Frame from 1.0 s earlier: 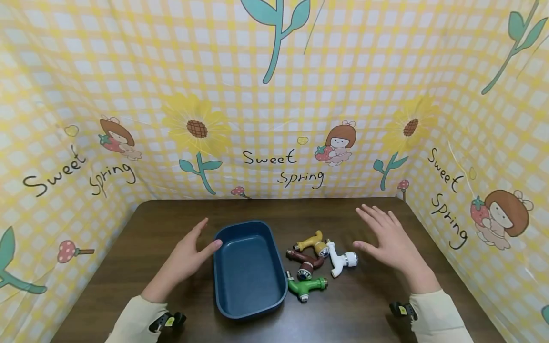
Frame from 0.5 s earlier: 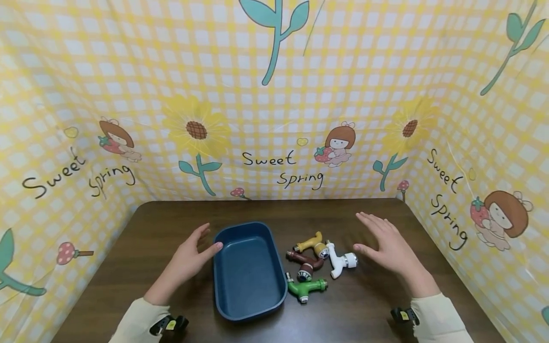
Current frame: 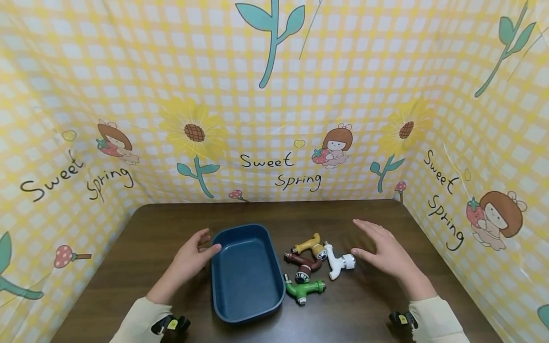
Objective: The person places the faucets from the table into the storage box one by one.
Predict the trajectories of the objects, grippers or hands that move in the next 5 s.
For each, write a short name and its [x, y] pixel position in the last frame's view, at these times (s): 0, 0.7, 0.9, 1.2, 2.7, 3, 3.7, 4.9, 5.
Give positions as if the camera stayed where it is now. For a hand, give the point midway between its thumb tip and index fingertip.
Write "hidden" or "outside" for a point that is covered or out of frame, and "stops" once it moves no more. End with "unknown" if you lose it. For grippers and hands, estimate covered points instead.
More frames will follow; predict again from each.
white plastic faucet: [337, 263] [337, 263] [337, 263] [337, 263] [337, 263] [337, 263] [339, 259] [339, 250] [338, 249]
right hand: [342, 235] [342, 241] [340, 242] [338, 244] [336, 259] [336, 258] [337, 255] [339, 248] [339, 247]

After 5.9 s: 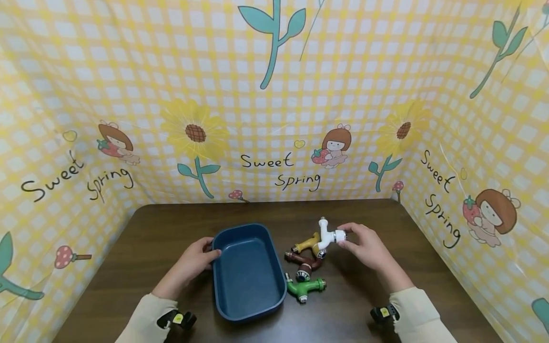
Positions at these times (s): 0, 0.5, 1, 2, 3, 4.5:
white plastic faucet: [328, 237] [323, 230] [315, 227] [295, 222] [277, 218] [257, 225]
right hand: [328, 235] [324, 229] [316, 225] [296, 220] [277, 215] [257, 220]

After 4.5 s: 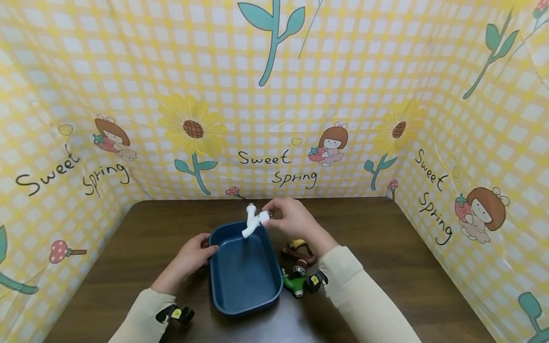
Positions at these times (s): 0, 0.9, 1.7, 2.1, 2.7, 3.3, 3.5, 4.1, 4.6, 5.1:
white plastic faucet: [254, 221] [247, 224] [241, 233] [238, 235] [236, 239] [230, 241] [230, 241] [229, 244] [229, 246] [228, 249]
right hand: [254, 216] [248, 221] [242, 227] [239, 230] [235, 233] [231, 235] [230, 235] [228, 238] [228, 240] [228, 243]

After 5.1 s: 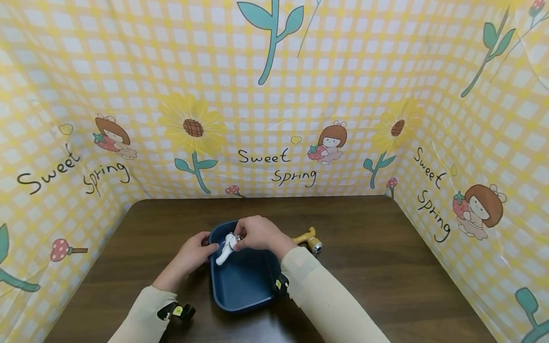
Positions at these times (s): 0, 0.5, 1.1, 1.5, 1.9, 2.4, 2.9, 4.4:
white plastic faucet: [228, 247] [228, 249] [228, 250] [228, 251] [228, 251] [229, 253] [228, 253] [232, 257]

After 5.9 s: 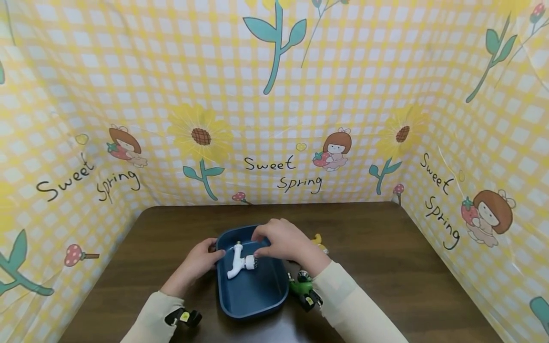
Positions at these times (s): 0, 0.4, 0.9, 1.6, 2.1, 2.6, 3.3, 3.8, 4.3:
right hand: [245, 248] [248, 246] [256, 243] [272, 235] [283, 233] [294, 233] [305, 233] [308, 231] [311, 230]

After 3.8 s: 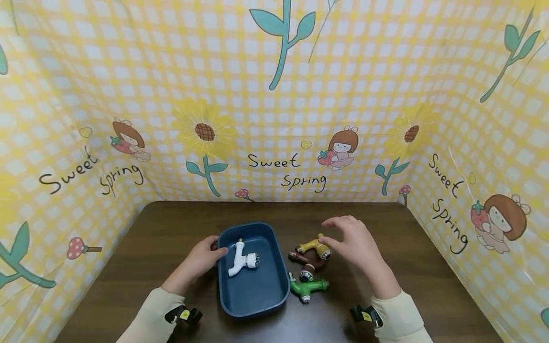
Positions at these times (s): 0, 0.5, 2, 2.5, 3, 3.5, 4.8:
right hand: [311, 231] [314, 230] [314, 239] [313, 242] [312, 245] stops

